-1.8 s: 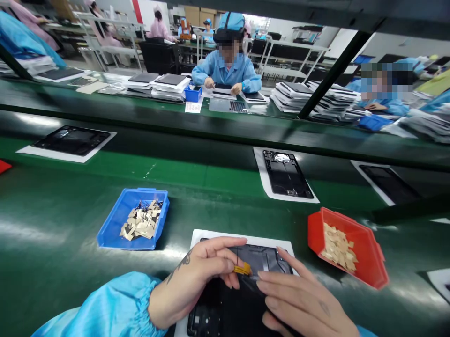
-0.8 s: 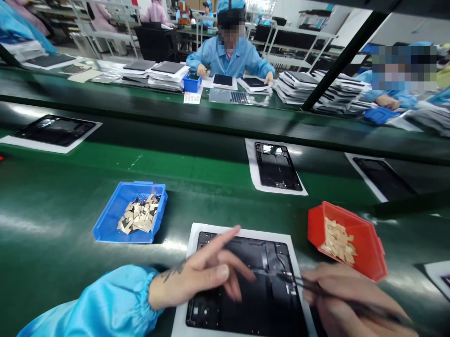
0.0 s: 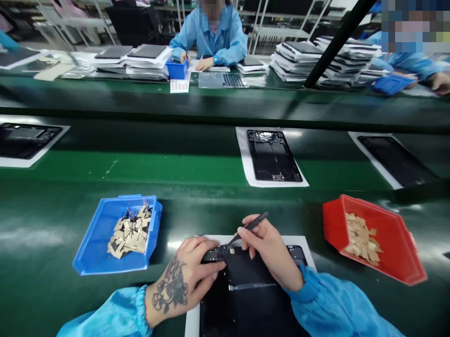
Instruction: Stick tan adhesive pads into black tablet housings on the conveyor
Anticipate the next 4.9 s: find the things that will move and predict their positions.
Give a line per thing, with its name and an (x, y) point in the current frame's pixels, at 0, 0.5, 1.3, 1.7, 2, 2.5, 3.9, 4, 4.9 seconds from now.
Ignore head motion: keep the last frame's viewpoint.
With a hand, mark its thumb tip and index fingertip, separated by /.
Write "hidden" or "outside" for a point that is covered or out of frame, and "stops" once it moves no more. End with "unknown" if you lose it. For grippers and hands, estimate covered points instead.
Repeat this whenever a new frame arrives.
black tweezers: (249, 227) (245, 230) (243, 234) (243, 235) (243, 235) (243, 235) (250, 237) (250, 237) (257, 238)
left hand: (211, 270)/(228, 266) (217, 269)/(225, 265) (215, 274)/(223, 267) (215, 273)/(222, 268) (215, 272)/(222, 267) (214, 269)/(221, 255) (216, 270)/(218, 252) (217, 270)/(218, 252) (222, 276)/(226, 251)
right hand: (239, 228)/(244, 223) (236, 229)/(242, 227) (232, 236)/(237, 234) (232, 237)/(236, 236) (231, 237)/(236, 236) (231, 238)/(236, 237) (239, 237)/(244, 235) (239, 237)/(244, 235) (245, 236)/(249, 237)

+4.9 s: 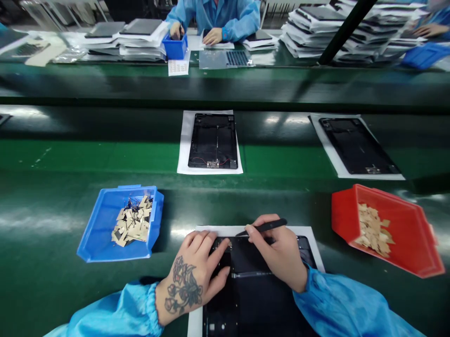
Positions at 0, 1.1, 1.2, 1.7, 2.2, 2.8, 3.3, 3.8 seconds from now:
black tweezers: (262, 228) (251, 247) (251, 248) (250, 246) (256, 225) stops
left hand: (225, 265)/(229, 240) (215, 261)/(217, 267) (215, 261)/(218, 265) (214, 258)/(222, 251) (215, 253)/(223, 240) (216, 254)/(229, 239) (215, 255)/(230, 239) (213, 246)/(224, 238)
right hand: (249, 227)/(253, 227) (233, 246)/(235, 249) (235, 249)/(232, 252) (237, 245)/(235, 246) (242, 225)/(243, 226) stops

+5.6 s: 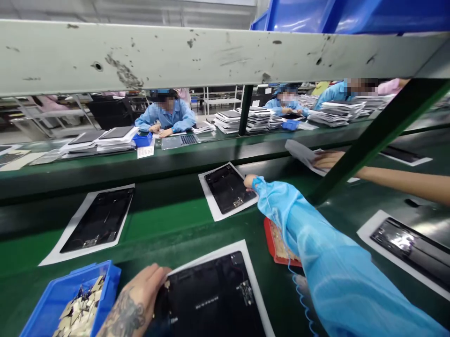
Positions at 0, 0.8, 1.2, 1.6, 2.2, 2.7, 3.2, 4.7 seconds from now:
black tablet housing on white sheet: (207, 304) (181, 199) (169, 198) stops
black tablet housing on white sheet: hidden (248, 168) (229, 189) (237, 277) (227, 332) (219, 327) stops
small amber adhesive piece with tan backing: hidden hidden hidden hidden hidden hidden (98, 279) (275, 258)
left hand: (161, 274)/(171, 266) (170, 180)/(168, 170) (163, 175)/(166, 171) (147, 291)/(190, 295) unknown

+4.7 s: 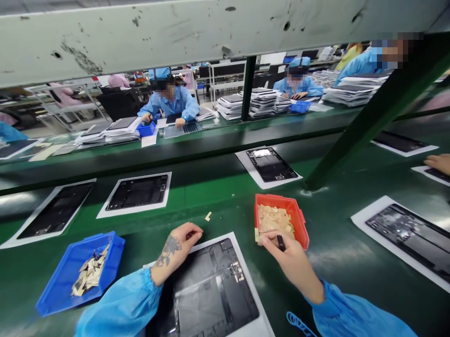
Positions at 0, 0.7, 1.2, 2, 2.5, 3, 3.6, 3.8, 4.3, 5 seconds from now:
black tweezers: (280, 242) (259, 260) (263, 264) (279, 252) (299, 237) (300, 239) (302, 239) (311, 238) (310, 237) (307, 238)
small amber adhesive piece with tan backing: (257, 235) (242, 258) (245, 263) (253, 247) (274, 229) (278, 232) (277, 231) (284, 224) (279, 223) (278, 225)
small tan adhesive pad: (208, 216) (206, 210) (160, 216) hidden hidden hidden hidden hidden hidden hidden
left hand: (202, 233)/(203, 235) (208, 215)/(208, 214) (158, 220)/(157, 218) (142, 239)/(147, 236) (275, 227)/(271, 226) (282, 233)/(273, 230) (274, 229)/(270, 232) (265, 217)/(263, 221) (263, 220)/(271, 217) (270, 220)/(274, 217)
right hand: (260, 237)/(259, 244) (247, 254)/(248, 264) (249, 260)/(251, 270) (259, 250)/(259, 250) (280, 231)/(278, 228) (283, 232)/(283, 234) (285, 231)/(285, 234) (293, 227)/(293, 230) (291, 228)/(292, 229) (287, 229)/(288, 229)

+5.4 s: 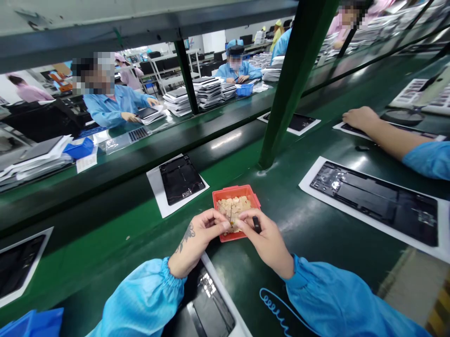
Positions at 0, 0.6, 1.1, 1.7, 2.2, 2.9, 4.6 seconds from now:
black tweezers: (256, 224) (251, 232) (248, 236) (248, 232) (249, 225) (226, 249) hidden
small amber adhesive piece with tan backing: (233, 225) (232, 227) (230, 231) (229, 231) (211, 240) (142, 306) hidden
left hand: (231, 223)/(228, 224) (229, 226)/(233, 227) (229, 232)/(231, 234) (225, 226)/(225, 232) (208, 235)/(209, 225) (130, 304)/(143, 266) outside/(121, 324)
right hand: (239, 221)/(240, 221) (234, 226)/(231, 230) (236, 231)/(231, 235) (241, 229)/(241, 239) (249, 224)/(242, 224) (219, 239)/(209, 242) unknown

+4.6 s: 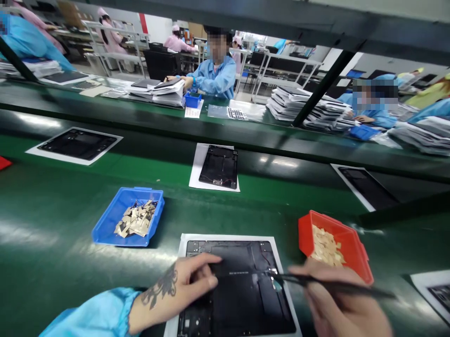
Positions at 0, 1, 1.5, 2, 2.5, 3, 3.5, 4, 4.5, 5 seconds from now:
black tweezers: hidden (226, 224) (226, 229) (224, 230) (224, 231) (224, 230) (224, 231) (223, 236) (234, 231) (233, 231)
small amber adhesive piece with tan backing: hidden (206, 235) (205, 242) stops
left hand: (211, 279)/(222, 258) (205, 251)/(210, 247) (201, 260)/(207, 255) (200, 260)/(207, 253) (197, 263)/(206, 254) (196, 259)/(206, 249) (198, 254)/(202, 243) (200, 253)/(202, 242) (201, 256)/(201, 245) (203, 258)/(202, 244)

